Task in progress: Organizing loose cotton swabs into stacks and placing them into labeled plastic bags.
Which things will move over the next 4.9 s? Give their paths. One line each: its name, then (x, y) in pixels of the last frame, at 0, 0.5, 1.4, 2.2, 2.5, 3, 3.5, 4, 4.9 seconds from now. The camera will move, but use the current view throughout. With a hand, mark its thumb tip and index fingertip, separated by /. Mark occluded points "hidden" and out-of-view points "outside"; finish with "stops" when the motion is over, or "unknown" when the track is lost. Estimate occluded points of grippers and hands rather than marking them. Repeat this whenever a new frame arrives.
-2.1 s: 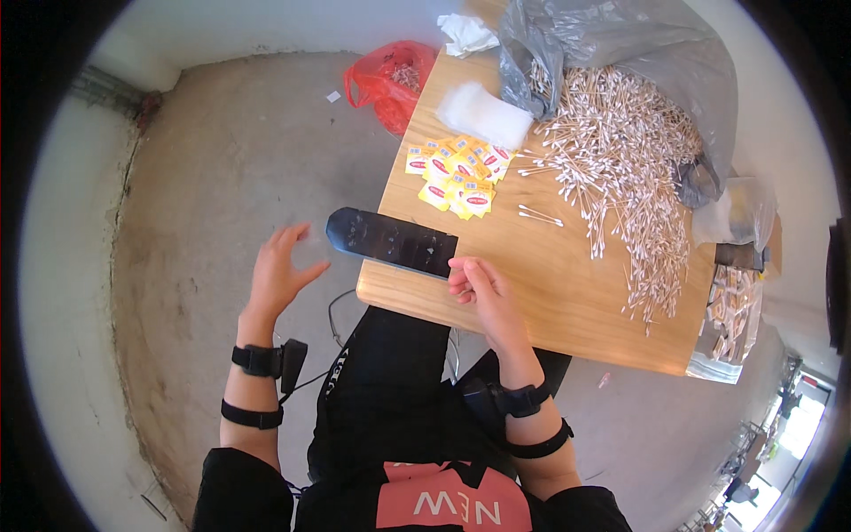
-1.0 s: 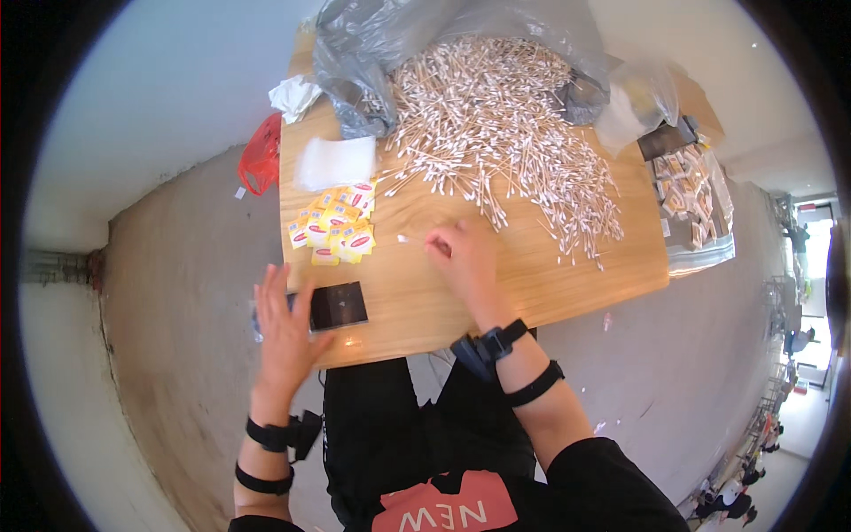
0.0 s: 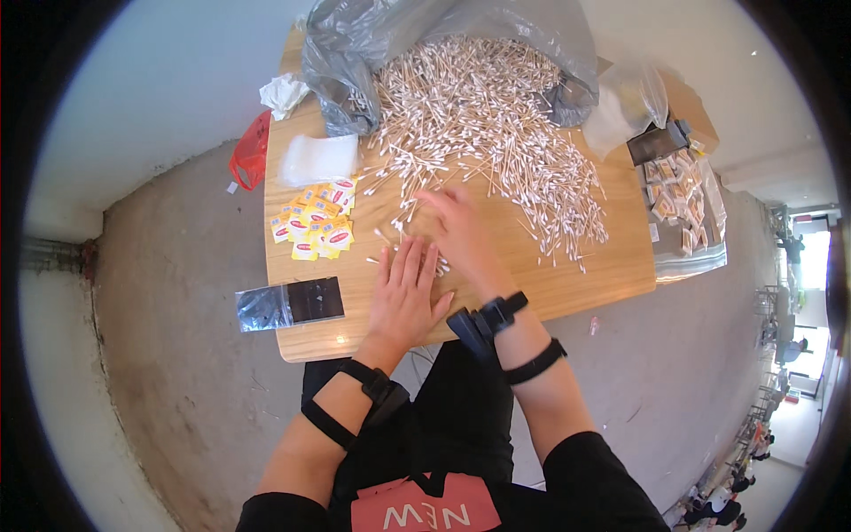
right hand: (433, 219)/(421, 205) (433, 257)/(431, 242) (450, 227)/(447, 219) (461, 216)/(450, 204) (477, 201)/(484, 182) (443, 245)/(434, 230) (442, 204)/(443, 195) (443, 214)/(446, 199) (451, 229)/(451, 225)

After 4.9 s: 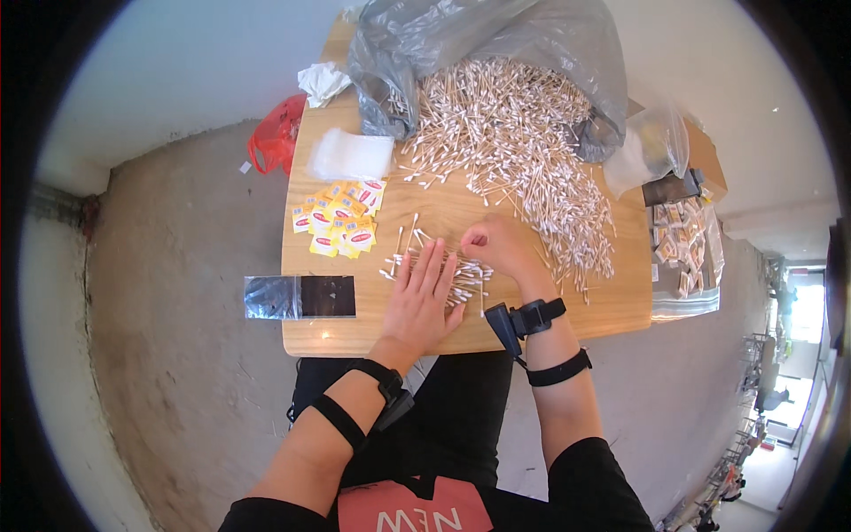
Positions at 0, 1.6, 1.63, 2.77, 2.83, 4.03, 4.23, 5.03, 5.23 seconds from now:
left hand: (460, 305)/(452, 255) (458, 317)/(459, 258) (458, 319)/(458, 261) (462, 311)/(455, 247) (461, 311)/(457, 247) (459, 311)/(456, 245) (456, 310)/(458, 247) (452, 327)/(437, 257) (451, 344)/(444, 275)
right hand: (466, 245)/(466, 241) (507, 288)/(510, 284) (504, 280)/(507, 276) (509, 281)/(515, 265) (508, 280)/(515, 265) (466, 289)/(470, 284) (466, 287)/(474, 274) (503, 280)/(511, 263) (487, 274)/(494, 253)

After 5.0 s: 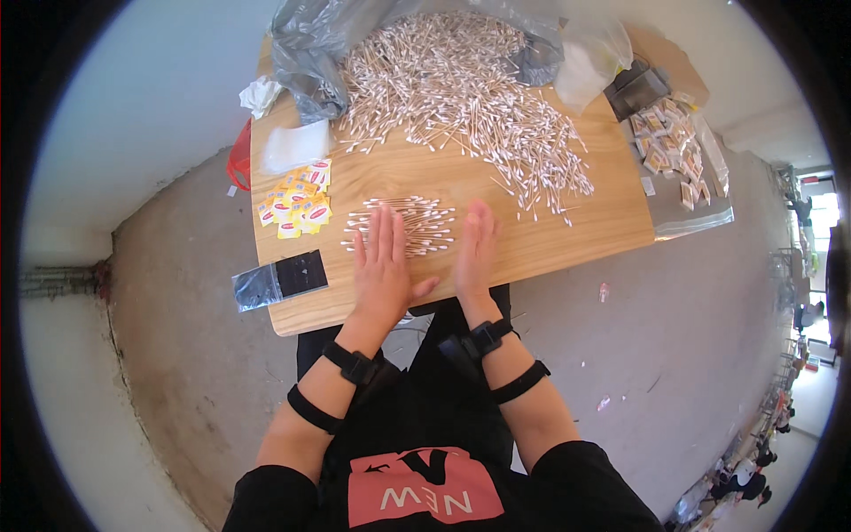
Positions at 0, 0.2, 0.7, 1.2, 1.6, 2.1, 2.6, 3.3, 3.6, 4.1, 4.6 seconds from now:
small bunch of cotton swabs: (402, 226) (401, 228) (403, 214) (401, 219) (398, 221) (400, 232) (404, 260) (403, 268) (401, 248) stops
left hand: (432, 280)/(395, 214) (436, 298)/(408, 230) (431, 273)/(407, 197) (438, 294)/(417, 228) (441, 272)/(407, 211) (432, 290)/(394, 232) (443, 315)/(419, 248) (443, 316)/(412, 247) (444, 290)/(407, 222) (439, 314)/(414, 244) (437, 304)/(410, 236)
right hand: (465, 220)/(474, 203) (447, 218)/(453, 197) (461, 217)/(460, 198) (467, 215)/(462, 197) (484, 209)/(468, 194) (453, 218)/(443, 200) (468, 215)/(449, 198) (478, 211)/(450, 198) (475, 209)/(448, 197) (471, 210)/(446, 197) (466, 214)/(444, 200)

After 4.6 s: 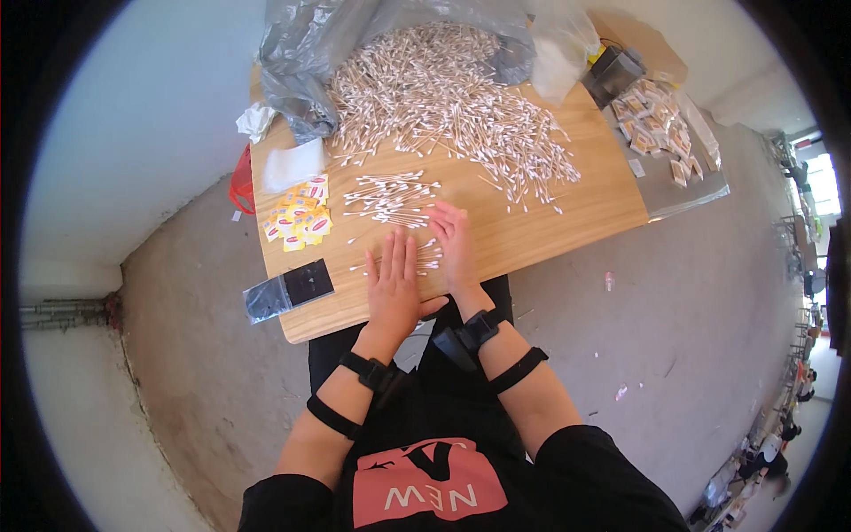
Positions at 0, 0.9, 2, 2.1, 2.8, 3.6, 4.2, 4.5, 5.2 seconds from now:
left hand: (440, 302)/(407, 239) (363, 286)/(348, 258) (438, 301)/(405, 244) (440, 304)/(405, 245) (426, 315)/(392, 244) (412, 281)/(399, 242) (443, 307)/(407, 236) (442, 303)/(418, 241) (440, 299)/(408, 238)
right hand: (457, 212)/(436, 201) (412, 255)/(418, 230) (468, 245)/(453, 233) (467, 245)/(452, 234) (450, 244)/(437, 226) (421, 240)/(412, 224) (426, 233)/(425, 225) (404, 234)/(402, 226) (411, 220)/(412, 219)

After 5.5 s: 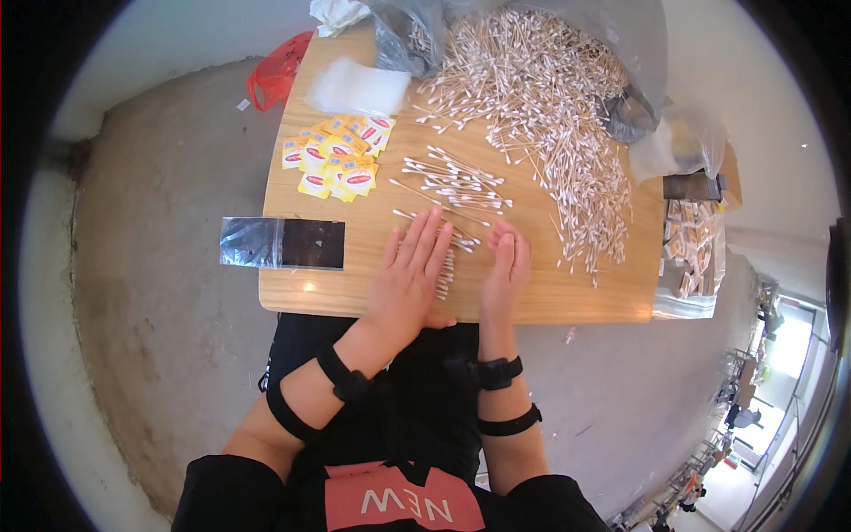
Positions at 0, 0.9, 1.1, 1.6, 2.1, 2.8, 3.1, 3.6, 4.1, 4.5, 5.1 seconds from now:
left hand: (448, 324)/(444, 225) (440, 325)/(445, 223) (435, 326)/(434, 227) (430, 321)/(424, 223) (451, 319)/(449, 220) unknown
right hand: (501, 235)/(494, 225) (520, 252)/(503, 223) (496, 237)/(486, 212) (457, 233)/(464, 226) (522, 248)/(501, 235) (519, 259)/(504, 238) (527, 268)/(506, 237) (518, 247)/(501, 215) (534, 258)/(504, 220) (509, 265)/(494, 230) (480, 223)/(492, 202)

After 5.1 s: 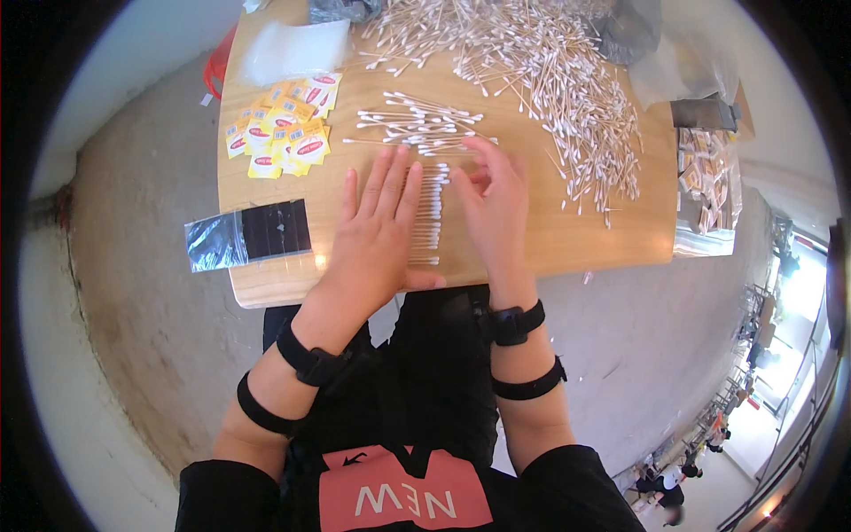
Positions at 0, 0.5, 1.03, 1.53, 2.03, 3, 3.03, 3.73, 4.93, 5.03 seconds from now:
small bunch of cotton swabs: (410, 213) (410, 222) (410, 220) (406, 217) (411, 210) (413, 206) (414, 206) (410, 195) stops
right hand: (461, 170)/(472, 144) (455, 118)/(463, 98) (439, 143)/(444, 126) (427, 151)/(424, 137) (453, 110)/(456, 94) (448, 98)/(464, 87) (450, 98)/(464, 88) (447, 112)/(444, 96) (468, 117)/(466, 106) (454, 129)/(451, 117)

